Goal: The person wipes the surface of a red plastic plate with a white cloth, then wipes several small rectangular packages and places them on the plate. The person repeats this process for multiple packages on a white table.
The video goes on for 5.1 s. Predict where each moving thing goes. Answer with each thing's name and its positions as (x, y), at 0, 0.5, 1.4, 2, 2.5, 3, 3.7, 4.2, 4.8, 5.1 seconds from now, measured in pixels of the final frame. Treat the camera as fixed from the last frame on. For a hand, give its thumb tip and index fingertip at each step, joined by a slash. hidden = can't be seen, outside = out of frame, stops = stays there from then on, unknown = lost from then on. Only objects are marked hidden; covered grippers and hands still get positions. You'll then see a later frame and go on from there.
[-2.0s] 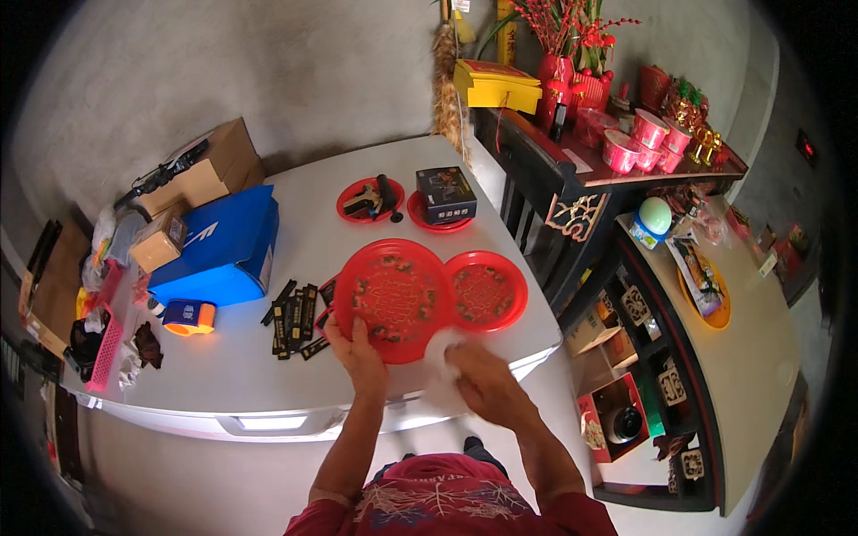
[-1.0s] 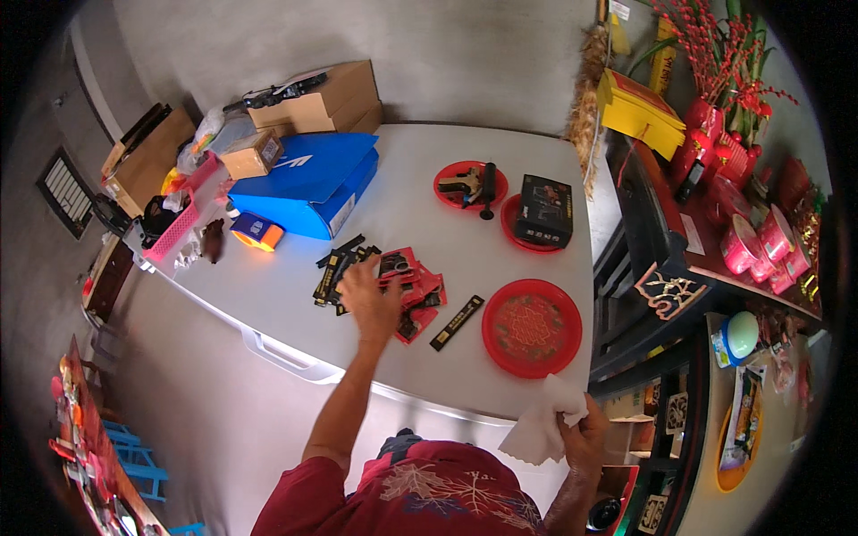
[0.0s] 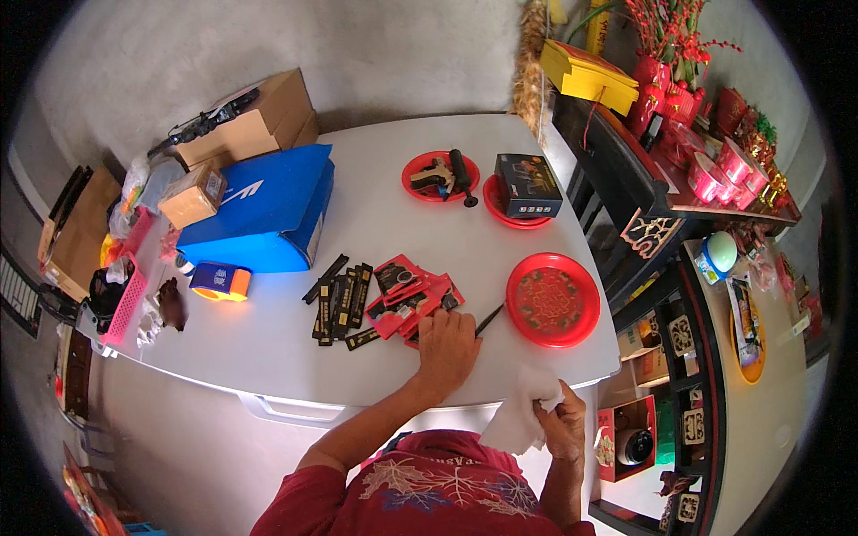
white cloth: (524, 407) (519, 398) (511, 395) (522, 347) (480, 366) (440, 305) (486, 313) (553, 360) (551, 393) (522, 388)
black stick sachet: (484, 323) (401, 367) (297, 328) stops
red and black coffee packet: hidden hidden hidden (358, 260) (350, 272) (397, 295) (458, 327) (505, 351) (520, 371) (498, 362)
red and black coffee packet: (397, 276) (397, 276) (405, 273) (389, 261) (388, 269) stops
left hand: (479, 343)/(469, 331) (396, 381)/(388, 370) (419, 284)/(399, 261) (373, 263)/(373, 256) (344, 263)/(361, 266) (372, 293)/(394, 274) (445, 324)/(475, 310) (477, 339)/(508, 316) (490, 353)/(515, 331) (466, 346)/(494, 337)
right hand: (531, 403)/(533, 381) (536, 390)/(530, 367) (526, 391)/(523, 368) (525, 361)/(528, 332) (496, 370)/(492, 343) (448, 338)/(442, 310) (473, 355)/(468, 321) (531, 396)/(541, 365) (546, 391)/(555, 366) (513, 399)/(524, 382)

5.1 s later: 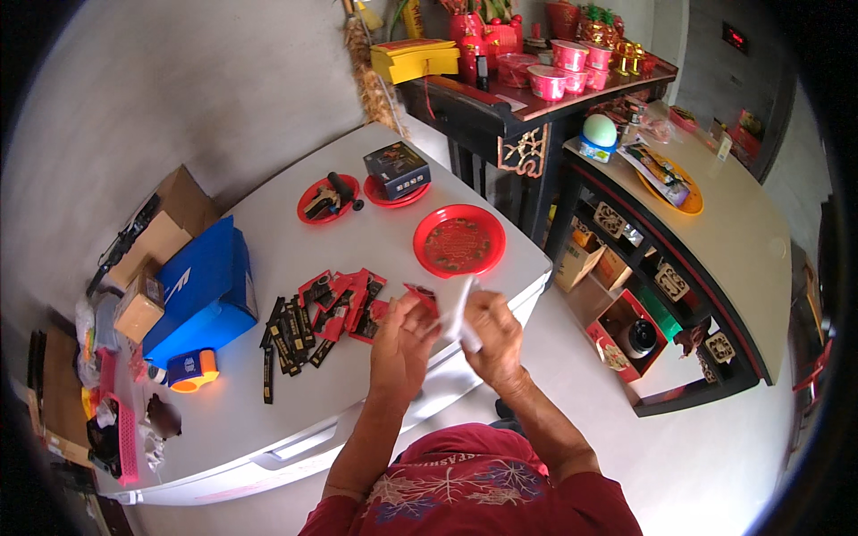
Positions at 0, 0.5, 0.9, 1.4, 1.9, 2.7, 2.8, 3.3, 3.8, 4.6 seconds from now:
white cloth: (459, 314) (444, 293) (417, 342) (433, 314) (508, 306) (531, 291) (528, 291) (526, 291) (526, 292) (390, 296)
red and black coffee packet: (424, 300) (410, 305) (409, 288) (404, 289) (421, 258) (466, 258) stops
left hand: (392, 302)/(415, 289) (392, 311)/(404, 293) (385, 303)/(412, 287) (384, 301)/(398, 283) (409, 258)/(407, 248) (461, 255)/(459, 240) (462, 253)/(457, 233) (326, 303)/(311, 285) (312, 284)/(297, 279) (376, 310)/(402, 289)
right hand: (460, 328)/(454, 305) (450, 327)/(437, 293) (443, 367)/(413, 343) (451, 339)/(430, 306) (517, 312)/(503, 281) (536, 284)/(526, 261) (538, 284)/(525, 261) (538, 284)/(525, 260) (536, 284)/(528, 261) (395, 322)/(389, 289)

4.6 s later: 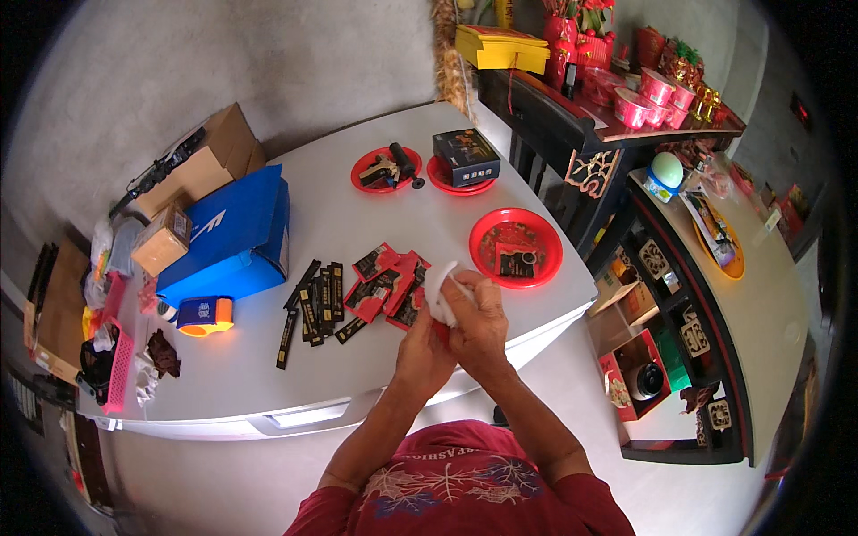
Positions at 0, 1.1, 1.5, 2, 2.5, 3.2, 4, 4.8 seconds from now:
white cloth: (440, 289) (509, 363) (503, 326) (450, 356) (456, 322) (484, 351) (553, 320) (534, 305)
red and black coffee packet: hidden (444, 320) (466, 343) (464, 317) (459, 292) (494, 302) (525, 252) (523, 242)
red and black coffee packet: (369, 293) (369, 293) (369, 293) (369, 293) (369, 293) (369, 293) (369, 293) (385, 283)
left hand: (421, 300)/(451, 284) (430, 317)/(437, 298) (456, 331)/(455, 314) (424, 326)/(446, 309) (434, 321)/(452, 304) (466, 305)/(481, 295) (521, 260)/(534, 243) (399, 294)/(379, 272)
right hand: (437, 317)/(440, 282) (509, 360)/(498, 337) (481, 329)/(476, 319) (458, 375)/(446, 354) (457, 355)/(453, 323) (504, 364)/(492, 339) (565, 331)/(556, 301) (550, 318)/(540, 292)

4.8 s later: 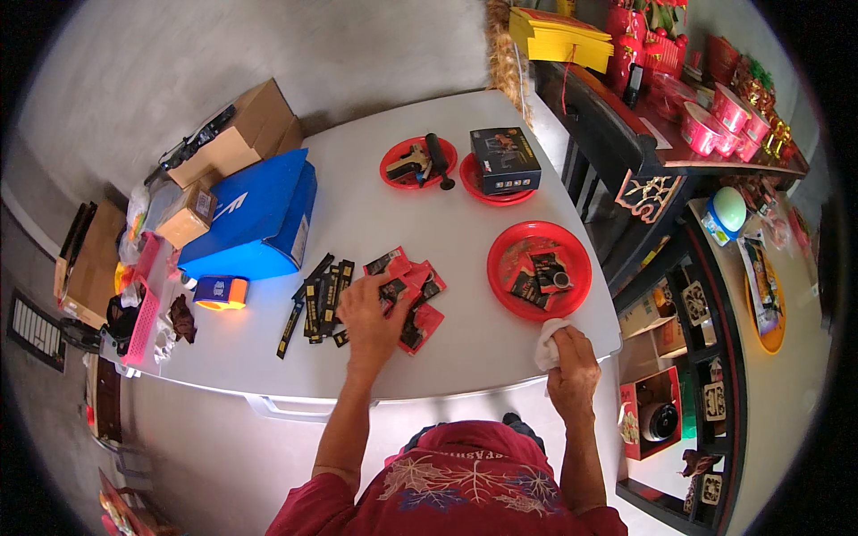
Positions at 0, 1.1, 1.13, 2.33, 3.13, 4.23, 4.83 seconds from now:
white cloth: (548, 344) (537, 364) (533, 362) (486, 367) (494, 384) (466, 377) (472, 406)
red and black coffee packet: (391, 293) (356, 304) (363, 309) (457, 335) (462, 360) (439, 361) (426, 345)
left hand: (406, 305)/(388, 280) (341, 304)/(347, 298) (347, 309)/(355, 300) (448, 343)/(458, 323) (425, 352)/(435, 331) (427, 354)/(445, 336) (418, 343)/(431, 323)
right hand: (563, 361)/(557, 333) (525, 367)/(538, 346) (518, 366)/(532, 345) (492, 388)/(490, 351) (479, 379)/(485, 365) (459, 389)/(459, 356) (472, 414)/(454, 385)

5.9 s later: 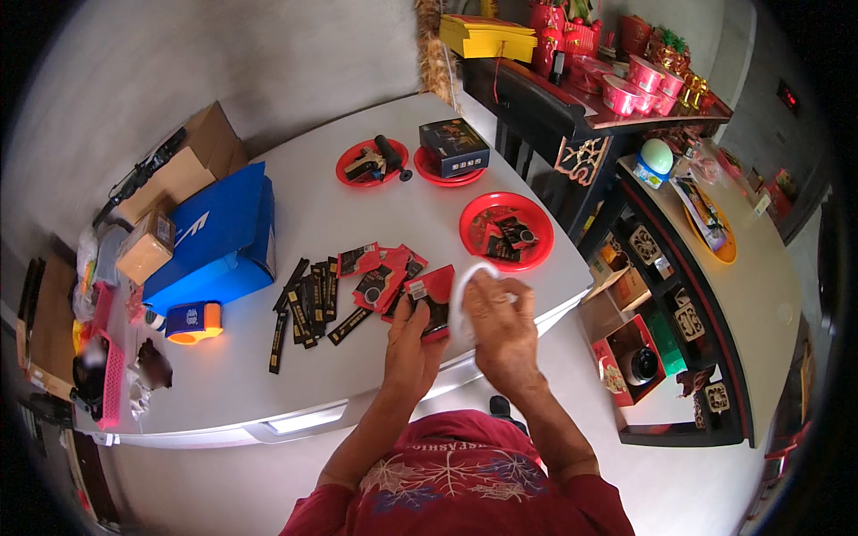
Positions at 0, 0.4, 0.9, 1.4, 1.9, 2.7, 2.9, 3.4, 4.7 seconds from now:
white cloth: (465, 297) (470, 351) (450, 337) (451, 352) (440, 337) (448, 322) (419, 358) (421, 339) (422, 361)
red and black coffee packet: (430, 301) (413, 301) (421, 326) (425, 335) (424, 336) (416, 314) (407, 306) (408, 304) (410, 299)
left hand: (420, 304)/(422, 281) (396, 304)/(408, 287) (414, 317)/(416, 299) (419, 324)/(414, 301) (415, 326)/(422, 308) (400, 324)/(404, 301) (388, 319)/(400, 299) (387, 320)/(409, 309) (386, 307)/(408, 295)
right hand: (475, 325)/(464, 289) (474, 368)/(453, 333) (471, 358)/(445, 324) (470, 364)/(446, 340) (459, 355)/(441, 322) (459, 340)/(451, 313) (440, 372)/(419, 355) (443, 360)/(418, 329) (441, 376)/(421, 358)

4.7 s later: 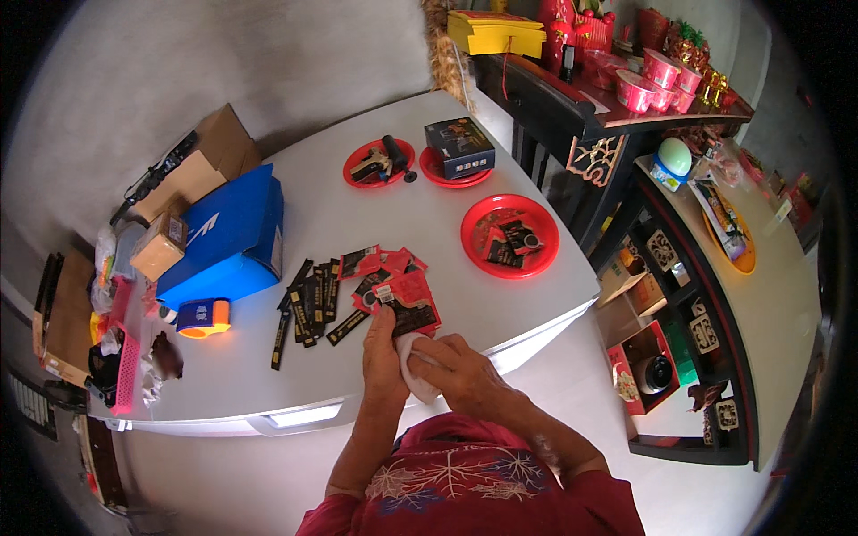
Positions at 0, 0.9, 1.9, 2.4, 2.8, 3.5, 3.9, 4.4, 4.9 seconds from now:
white cloth: (414, 366) (545, 292) (549, 289) (414, 305) (415, 296) (448, 304) (428, 334) (489, 348) (422, 343)
red and black coffee packet: (405, 304) (502, 228) (492, 230) stops
red and black coffee packet: (359, 261) (359, 261) (354, 247) (429, 270) (437, 276) (424, 312) (419, 321) (412, 332) (405, 312)
left hand: (382, 311)/(406, 299) (489, 227)/(481, 219) (354, 256)/(353, 245) (405, 291)/(416, 270) (418, 318)/(428, 291) (424, 341)/(428, 303) (402, 332)/(423, 312) (385, 334)/(397, 308) (385, 333)/(403, 309)
right hand: (434, 382)/(413, 364) (556, 308)/(546, 285) (562, 304)/(550, 279) (437, 330)/(419, 307) (429, 331)/(410, 306) (454, 331)/(444, 296) (440, 360)/(428, 329) (482, 358)/(485, 322) (430, 353)/(415, 328)

